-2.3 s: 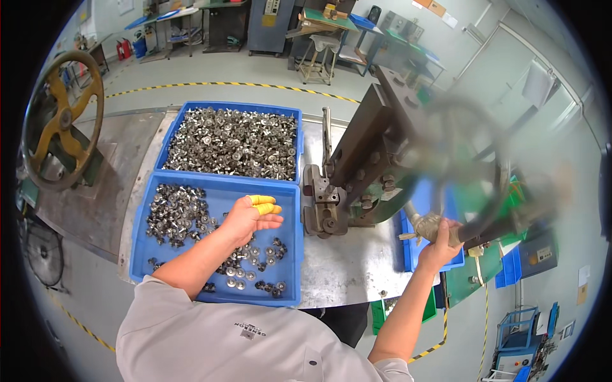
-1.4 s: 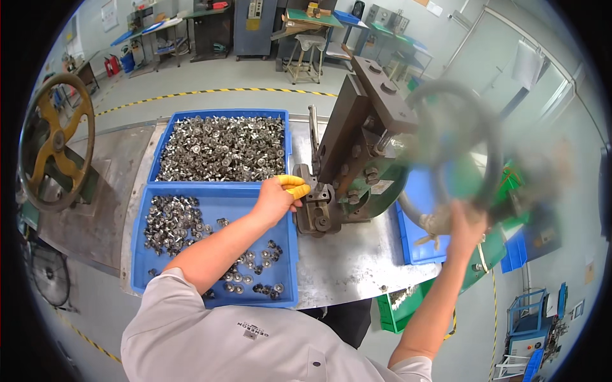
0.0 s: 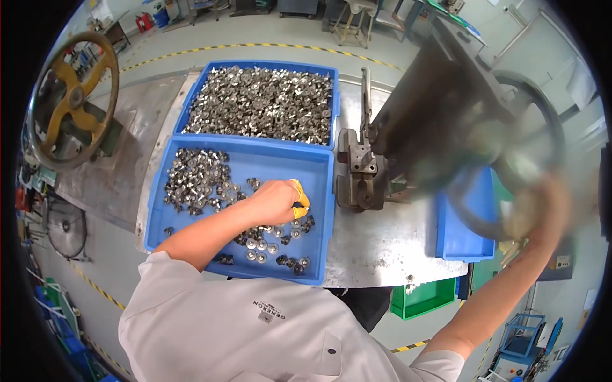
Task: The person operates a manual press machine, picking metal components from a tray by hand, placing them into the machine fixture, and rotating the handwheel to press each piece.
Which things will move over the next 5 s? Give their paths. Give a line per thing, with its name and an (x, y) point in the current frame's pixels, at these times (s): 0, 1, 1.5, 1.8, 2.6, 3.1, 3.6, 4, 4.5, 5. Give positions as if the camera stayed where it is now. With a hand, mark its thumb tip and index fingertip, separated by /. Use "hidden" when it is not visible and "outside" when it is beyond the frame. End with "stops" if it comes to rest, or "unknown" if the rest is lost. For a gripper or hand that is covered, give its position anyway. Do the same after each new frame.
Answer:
small round metal component: (299, 204) (365, 152) (366, 152) hidden hidden hidden hidden hidden hidden hidden
small round metal component: hidden hidden hidden hidden (334, 156) (365, 154) (364, 152) hidden hidden hidden
small round metal component: hidden hidden hidden hidden hidden hidden hidden hidden (325, 165) (364, 150)
left hand: (298, 209)/(303, 201) (358, 158)/(358, 155) (359, 158)/(359, 155) (322, 142)/(322, 133) (327, 161)/(330, 154) (357, 158)/(358, 155) (359, 156)/(359, 154) (297, 194)/(298, 180) (322, 170)/(325, 161) (358, 157)/(357, 152)
right hand: (546, 175)/(546, 167) (549, 155)/(545, 151) (500, 212)/(510, 209) (526, 197)/(533, 190) (549, 156)/(546, 155) (551, 157)/(546, 151) (492, 216)/(505, 214) (539, 188)/(542, 176) (546, 166)/(544, 159) (545, 170)/(543, 158)

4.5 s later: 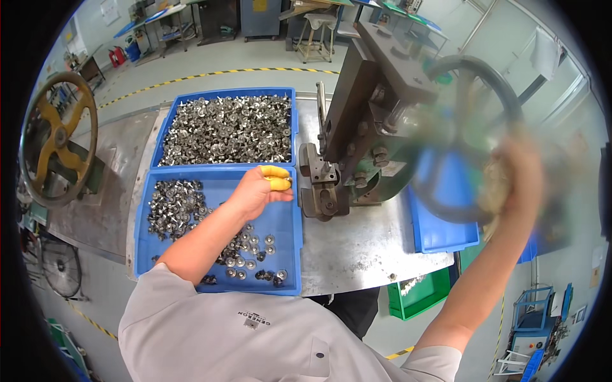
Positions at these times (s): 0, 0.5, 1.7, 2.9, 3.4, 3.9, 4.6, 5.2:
small round metal component: (290, 180) (325, 160) hidden hidden hidden hidden hidden hidden
small round metal component: hidden hidden hidden (248, 185) (248, 185) (248, 185) (251, 186) (287, 173)
left hand: (287, 184)/(289, 176) (320, 167)/(319, 163) (236, 194)/(235, 187) (317, 169)/(318, 164) (319, 167)/(318, 164) (317, 161)/(318, 157) (255, 188)/(250, 184) (283, 173)/(285, 165)
right hand: (508, 139)/(506, 133) (508, 143)/(505, 132) (502, 170)/(508, 156) (510, 136)/(506, 124) (513, 129)/(508, 121) (462, 203)/(478, 197) (508, 141)/(506, 129) (509, 144)/(506, 130)

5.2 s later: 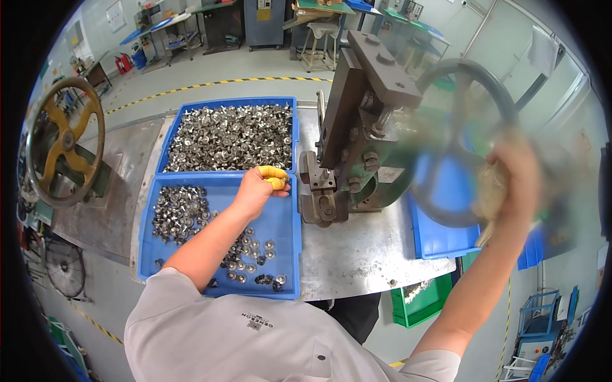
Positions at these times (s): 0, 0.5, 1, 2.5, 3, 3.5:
small round metal component: (286, 180) (322, 169) (323, 170) hidden hidden hidden
small round metal component: hidden hidden hidden (261, 203) (273, 196) (285, 188)
left hand: (282, 180)/(285, 173) (315, 175)/(315, 171) (319, 177)/(318, 174) (263, 210)/(258, 206) (268, 204)/(273, 196) (279, 195)/(283, 182)
right hand: (503, 144)/(501, 130) (503, 140)/(500, 126) (505, 128)/(501, 122) (503, 143)/(500, 130) unknown

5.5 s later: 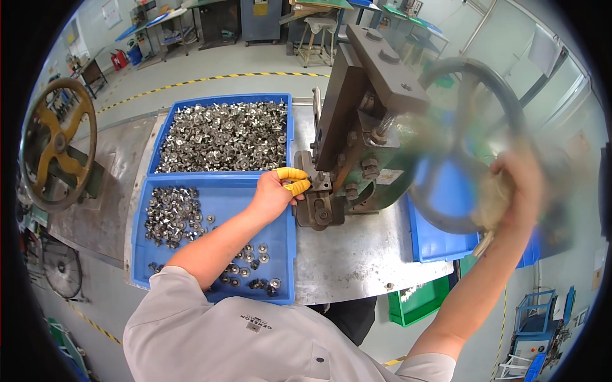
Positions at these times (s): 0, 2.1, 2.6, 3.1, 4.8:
dark spoked press handwheel: (461, 147) (471, 149) (476, 172) (470, 149) (462, 146)
right hand: (510, 153)/(507, 136) (443, 210)/(459, 201) (450, 215)/(465, 207) (451, 215)/(465, 207) (502, 160)/(504, 154)

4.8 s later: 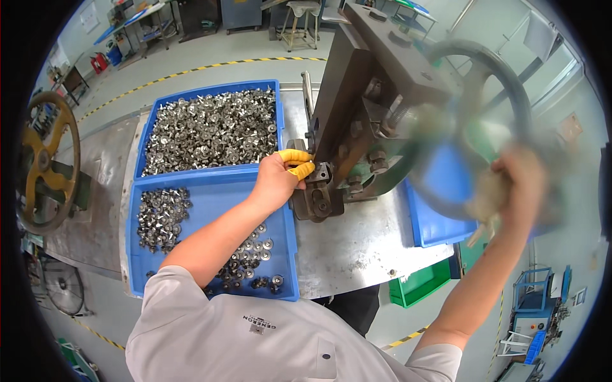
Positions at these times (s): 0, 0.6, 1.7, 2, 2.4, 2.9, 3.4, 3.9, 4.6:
small round metal component: hidden hidden (301, 164) (315, 156) (316, 162) (309, 162) hidden hidden hidden
small round metal component: hidden hidden hidden hidden hidden hidden (253, 206) (304, 165) (315, 160)
left hand: (310, 170)/(308, 164) (307, 170)/(307, 165) (296, 169)/(298, 160) (310, 166)/(313, 160) (307, 168)/(308, 160) (302, 168)/(301, 162) (255, 214)/(254, 204) (300, 169)/(302, 161) (310, 168)/(311, 160)
right hand: (507, 148)/(509, 141) (488, 182)/(495, 177) (514, 140)/(512, 126) (513, 143)/(511, 127) (516, 129)/(511, 116) (470, 195)/(482, 187) (512, 144)/(512, 129) (511, 153)/(510, 135) (520, 119)/(514, 112)

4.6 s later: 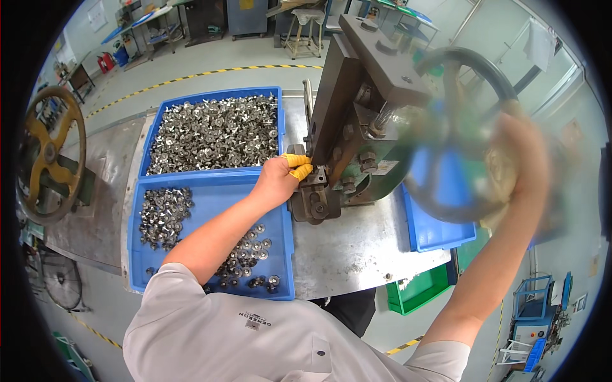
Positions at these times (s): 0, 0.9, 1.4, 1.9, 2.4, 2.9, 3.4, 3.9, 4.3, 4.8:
small round metal component: hidden (254, 223) (284, 177) (313, 164) (312, 165) hidden hidden hidden hidden hidden
small round metal component: hidden hidden hidden hidden hidden hidden (261, 195) (288, 173) (311, 163) (313, 164)
left hand: (307, 171)/(308, 164) (256, 230)/(256, 226) (280, 175)/(284, 168) (305, 173)/(303, 169) (306, 171)/(306, 168) (266, 151)/(263, 142) (259, 203)/(256, 199) (283, 178)/(285, 175) (304, 169)/(304, 165) (306, 170)/(306, 170)
right hand: (509, 120)/(504, 114) (503, 152)/(501, 139) (506, 140)/(501, 126) (503, 136)/(498, 121) (508, 128)/(506, 123) (481, 176)/(493, 164) (505, 119)/(500, 128) (508, 116)/(501, 125) (509, 114)/(503, 121) (508, 110)/(504, 108)

